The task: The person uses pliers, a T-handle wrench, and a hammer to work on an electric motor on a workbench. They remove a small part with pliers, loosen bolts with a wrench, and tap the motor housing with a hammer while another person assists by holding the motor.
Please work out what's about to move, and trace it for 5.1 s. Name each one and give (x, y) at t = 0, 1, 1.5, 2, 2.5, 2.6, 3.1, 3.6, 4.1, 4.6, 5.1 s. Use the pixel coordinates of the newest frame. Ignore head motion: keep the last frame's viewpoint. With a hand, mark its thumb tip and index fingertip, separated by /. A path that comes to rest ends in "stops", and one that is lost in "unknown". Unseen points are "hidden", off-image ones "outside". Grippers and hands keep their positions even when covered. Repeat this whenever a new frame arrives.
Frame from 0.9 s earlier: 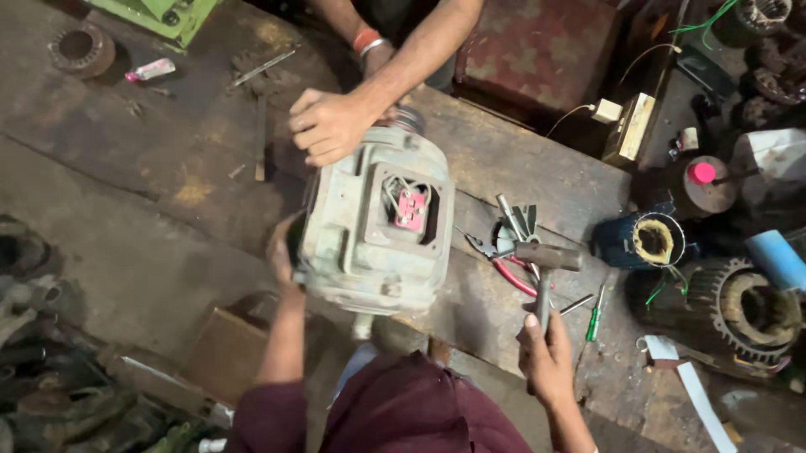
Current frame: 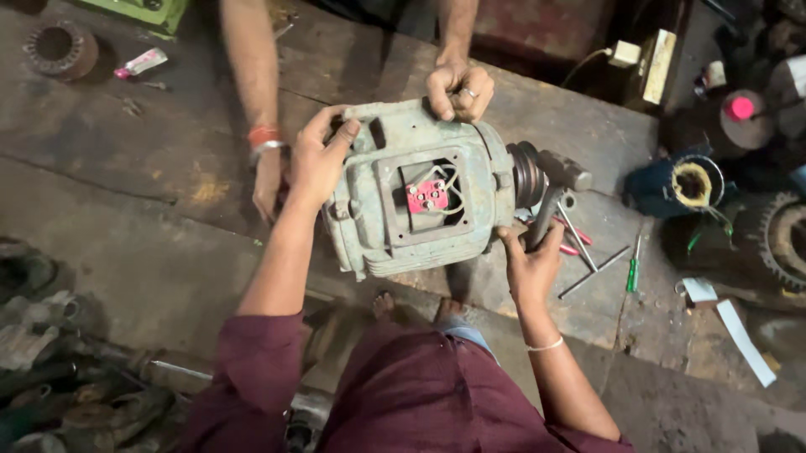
grey-green electric motor: (422, 189) (417, 173) (414, 187) (402, 183) (401, 188) (402, 182) (404, 184) (406, 180) (403, 178) (408, 179) (394, 181)
metal hammer: (554, 195) (545, 154) (476, 269) (410, 277) (436, 284) (460, 312) (441, 312) (442, 317) (364, 264) (348, 259) (398, 266)
left hand: (358, 121)/(351, 110) (300, 115)/(299, 104) (367, 172)/(354, 144) (352, 179)/(336, 147) (357, 193)/(337, 145) (358, 191)/(336, 142) (350, 187)/(332, 145) (352, 183)/(330, 142) (352, 184)/(331, 142) (355, 183)/(335, 144) (332, 208)/(293, 134)
right hand: (503, 231)/(533, 234) (534, 204)/(540, 194) (491, 317)/(481, 305) (404, 318)/(397, 317) (408, 320)/(401, 323) (409, 325)/(403, 322) (387, 326)/(385, 322) (401, 316)/(395, 310) (377, 298)/(383, 294) (343, 299)/(358, 288) (388, 326)/(412, 284)

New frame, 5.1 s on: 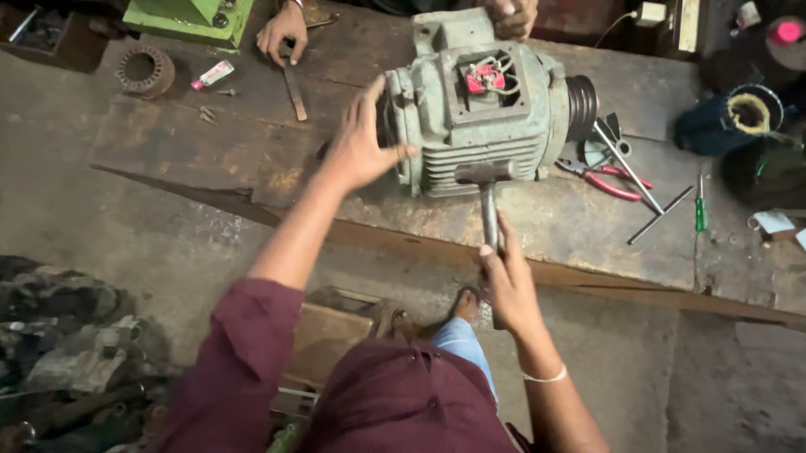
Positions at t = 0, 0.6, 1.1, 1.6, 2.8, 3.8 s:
grey-green electric motor: (476, 113) (469, 100) (465, 99) (465, 102) stops
metal hammer: (487, 193) (545, 44) (534, 32) (510, 45) (567, 12) (449, 72)
left hand: (418, 148)/(381, 82) (422, 171)/(359, 121) (420, 169)/(356, 124) (419, 170)/(360, 135) stops
right hand: (486, 249)/(502, 210) (500, 155)/(519, 105) (477, 136)/(512, 85) (445, 144)/(464, 90) (505, 117)/(536, 68) (471, 140)/(476, 98)

